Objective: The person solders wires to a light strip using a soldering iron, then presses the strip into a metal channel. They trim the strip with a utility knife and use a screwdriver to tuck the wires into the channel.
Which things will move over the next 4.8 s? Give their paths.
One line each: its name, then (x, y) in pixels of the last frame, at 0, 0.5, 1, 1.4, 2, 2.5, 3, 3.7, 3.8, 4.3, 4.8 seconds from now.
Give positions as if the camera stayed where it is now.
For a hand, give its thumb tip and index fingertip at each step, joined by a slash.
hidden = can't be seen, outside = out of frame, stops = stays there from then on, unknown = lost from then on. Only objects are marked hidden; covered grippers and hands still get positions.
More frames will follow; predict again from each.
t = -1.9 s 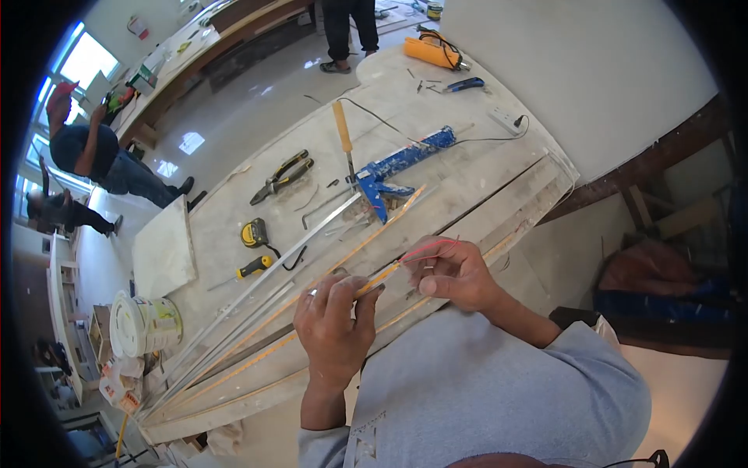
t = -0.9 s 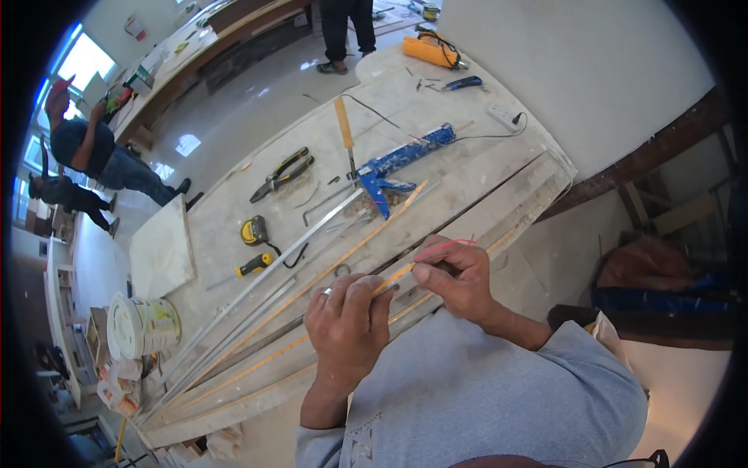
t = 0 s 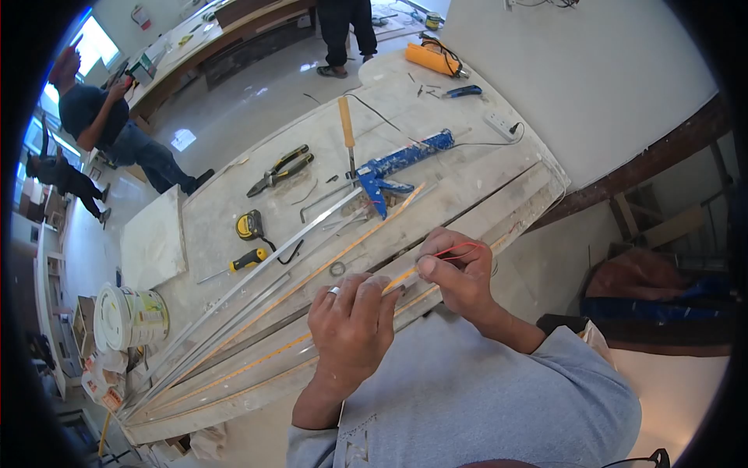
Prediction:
metal channel with orange LED strip and red wires: (292, 344) (292, 343) (293, 341) (292, 341) (292, 343) (292, 343) (293, 344) (292, 347) (292, 348) (275, 355) (261, 361)
left hand: (394, 287)/(382, 282) (392, 286)/(382, 282) (395, 285)/(382, 280) (395, 283)/(382, 280) (394, 285)/(382, 282) (394, 287)/(381, 281) (394, 289)/(381, 283) (392, 290)/(381, 285) (392, 290)/(380, 287) (366, 303)/(356, 293) (343, 313)/(334, 306)
right hand: (423, 260)/(421, 260) (421, 256)/(422, 261) (418, 258)/(420, 261) (439, 249)/(424, 248) (432, 265)/(430, 262) (433, 263)/(431, 263) (432, 265)/(430, 264) (420, 262)/(418, 265) (420, 262)/(420, 267) (416, 263)/(412, 265) (416, 252)/(410, 251)

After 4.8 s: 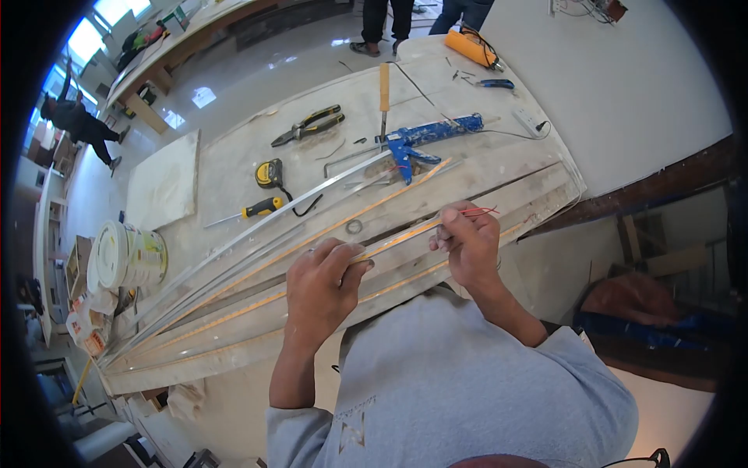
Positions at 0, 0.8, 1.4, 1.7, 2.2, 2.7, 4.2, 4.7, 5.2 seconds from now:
metal channel with orange LED strip and red wires: (267, 301) (284, 303) (273, 307) (277, 305) (281, 286) (280, 308) hidden hidden hidden
left hand: (363, 261)/(356, 251) (373, 273)/(368, 264) (370, 271)/(367, 263) (370, 272)/(368, 263) (371, 272)/(369, 259) (367, 280)/(367, 270) (127, 289)/(120, 292) unknown
right hand: (446, 208)/(439, 208) (496, 289)/(497, 281) (259, 215)/(266, 203) (247, 215)/(248, 205) (239, 235)/(239, 227) (347, 311)/(332, 297) (516, 308)/(517, 308) unknown

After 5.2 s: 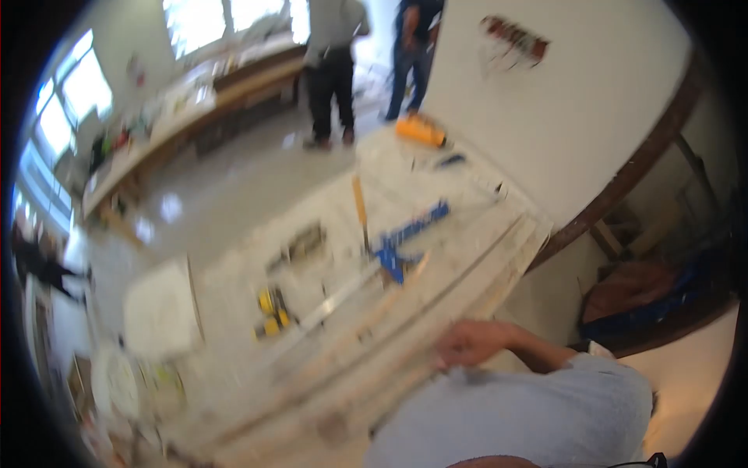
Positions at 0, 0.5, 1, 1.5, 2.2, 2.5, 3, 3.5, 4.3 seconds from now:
screwdriver with worn black and yellow handle: hidden (457, 329) (465, 334) (455, 332) (445, 332) (445, 332) (442, 334) (447, 329) (453, 325)

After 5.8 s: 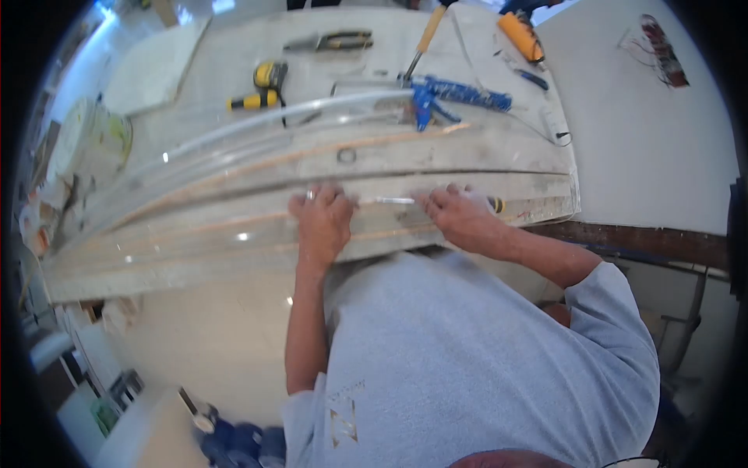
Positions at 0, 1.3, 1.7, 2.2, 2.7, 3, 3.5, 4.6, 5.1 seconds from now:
metal channel with orange LED strip and red wires: (251, 219) (284, 197) (281, 202) (281, 197) (280, 199) (279, 200) (274, 201) stops
screwdriver with worn black and yellow handle: (435, 202) (502, 196) (497, 189) (477, 195) (474, 207) (464, 195) (462, 192) (484, 205) (464, 206)
left hand: (348, 207)/(353, 201) (371, 207)/(381, 165) (374, 203)/(378, 185) (369, 196)/(380, 184) (372, 195)/(381, 184) (373, 196)/(381, 186) (372, 197)/(380, 186) (370, 199)/(378, 190) (369, 201)/(378, 193)
right hand: (444, 215)/(419, 191) (498, 194)/(494, 179) (498, 192)/(491, 173) (483, 204)/(466, 180) (480, 216)/(458, 190) (474, 206)/(447, 182) (470, 201)/(445, 178) (492, 213)/(472, 193) (475, 214)/(445, 195)

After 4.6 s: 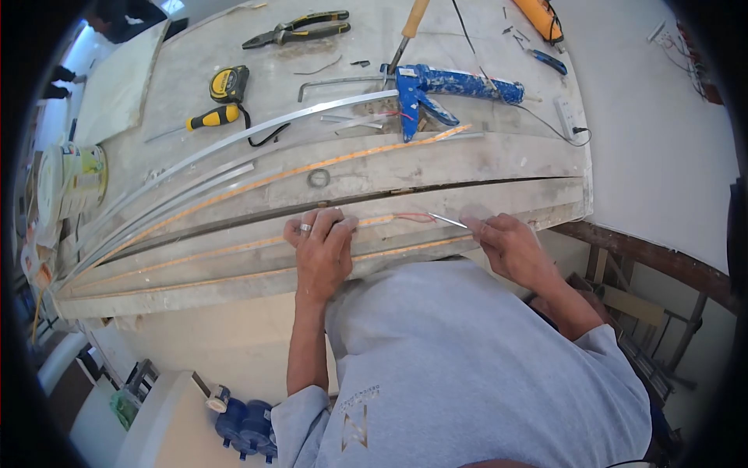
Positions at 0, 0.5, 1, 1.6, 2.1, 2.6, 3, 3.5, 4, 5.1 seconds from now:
metal channel with orange LED strip and red wires: (243, 247) (240, 242) (240, 243) (239, 244) (240, 245) (240, 245) (239, 248) (208, 260) (184, 263) (182, 259)
screwdriver with worn black and yellow handle: (479, 230) (456, 233) (445, 221) (444, 215) (431, 217) (428, 215) (428, 214) (423, 216) (425, 220) (274, 237)
left hand: (347, 228)/(355, 221) (346, 230)/(355, 224) (346, 230)/(353, 226) (345, 229)/(352, 224) (339, 234)/(346, 197) (339, 232)/(346, 199) (341, 232)/(348, 200) (340, 233)/(345, 202) (260, 261)/(244, 238) (205, 263)/(203, 246)
right hand: (488, 239)/(466, 216) (467, 242)/(434, 219) (458, 232)/(418, 206) (446, 229)/(418, 201) (434, 230)/(404, 204) (428, 230)/(399, 203) (429, 230)/(396, 205) (432, 226)/(396, 204) (443, 228)/(404, 205) (285, 249)/(248, 234)

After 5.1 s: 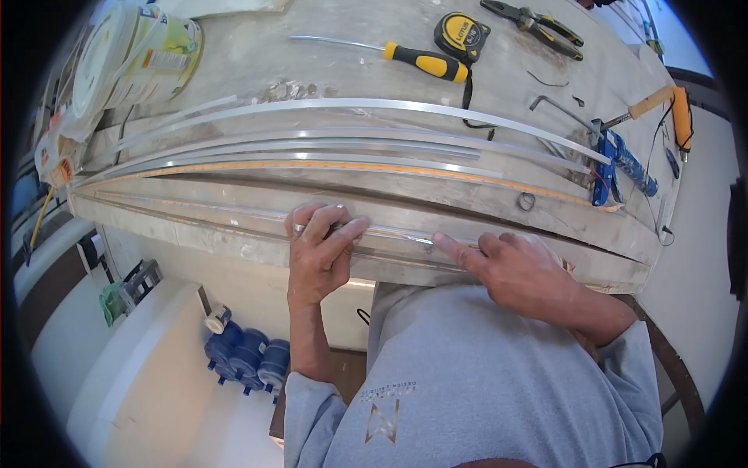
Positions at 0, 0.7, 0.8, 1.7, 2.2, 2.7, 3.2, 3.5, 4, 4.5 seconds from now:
metal channel with orange LED strip and red wires: (321, 223) (278, 219) (276, 218) (300, 237) (292, 247) (206, 229) (168, 206) (158, 208) stops
screwdriver with worn black and yellow handle: (482, 253) (493, 263) (497, 275) (501, 353) (471, 349) (381, 334) (255, 295) (155, 253) (220, 295) (231, 302)
left hand: (349, 235)/(364, 218) (350, 238)/(354, 222) (351, 235)/(354, 220) (354, 239)/(357, 231) (346, 252)/(339, 235) (202, 234)/(186, 222) (117, 198)/(108, 188) (118, 200)/(113, 193) (118, 201)/(113, 199) (119, 200)/(114, 200)
right hand: (489, 270)/(444, 233) (506, 276)/(463, 243) (506, 284)/(469, 255) (500, 358)/(493, 341) (470, 354)/(468, 337) (445, 327)/(446, 318) (254, 297)/(245, 274) (160, 257)/(143, 235) (223, 300)/(212, 278) (233, 303)/(226, 281)

